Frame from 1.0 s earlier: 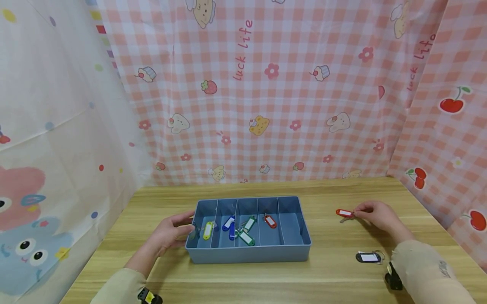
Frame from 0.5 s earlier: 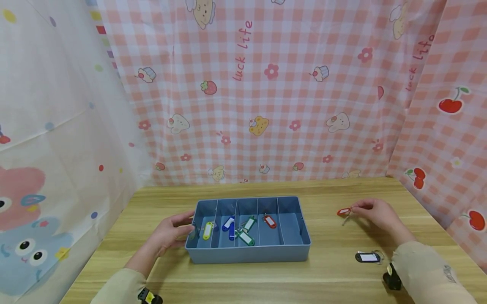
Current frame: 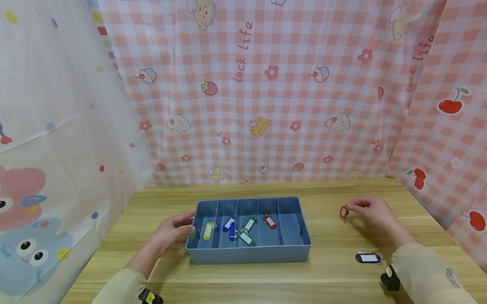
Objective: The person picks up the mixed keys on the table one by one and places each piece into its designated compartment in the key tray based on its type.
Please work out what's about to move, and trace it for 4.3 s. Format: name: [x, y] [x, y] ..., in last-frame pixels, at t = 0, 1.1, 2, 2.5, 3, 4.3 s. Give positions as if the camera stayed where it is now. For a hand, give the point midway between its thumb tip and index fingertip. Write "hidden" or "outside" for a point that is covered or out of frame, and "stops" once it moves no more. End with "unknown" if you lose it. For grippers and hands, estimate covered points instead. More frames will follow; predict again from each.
key with red tag: [344, 213] [329, 211] [308, 203] [297, 201] [286, 206] [271, 219]
right hand: [340, 204] [325, 200] [305, 192] [295, 191] [284, 195] [270, 207]

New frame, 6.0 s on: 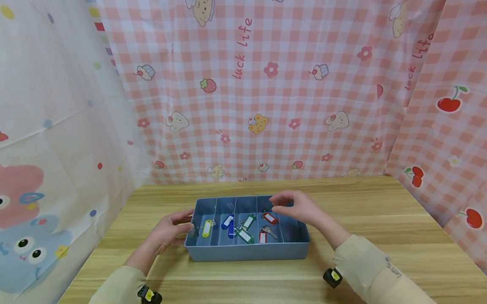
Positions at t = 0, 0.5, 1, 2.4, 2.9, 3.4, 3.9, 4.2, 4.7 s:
right hand: [269, 203] [279, 205] [294, 210] [342, 219] [355, 223] [361, 231] [366, 239] [366, 241] [366, 244]

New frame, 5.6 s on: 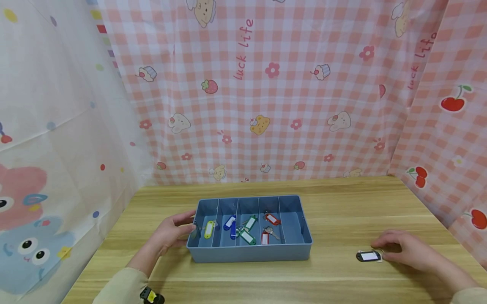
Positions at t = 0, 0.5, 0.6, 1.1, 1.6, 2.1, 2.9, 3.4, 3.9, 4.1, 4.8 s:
key with black tag: [369, 256] [369, 256] [369, 256] [368, 257] [367, 255] [367, 251] [356, 240] [340, 231] [327, 222] [323, 217] [308, 207]
right hand: [369, 247] [370, 248] [371, 248] [372, 247] [372, 241] [370, 234] [353, 222] [340, 215] [328, 207] [323, 201] [309, 192]

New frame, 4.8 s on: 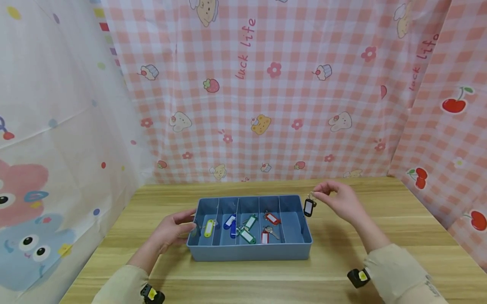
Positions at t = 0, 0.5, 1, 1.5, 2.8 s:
key with black tag: [308, 207] [299, 208] [294, 212] [293, 215] [290, 225]
right hand: [309, 192] [299, 192] [295, 196] [293, 200] [296, 203]

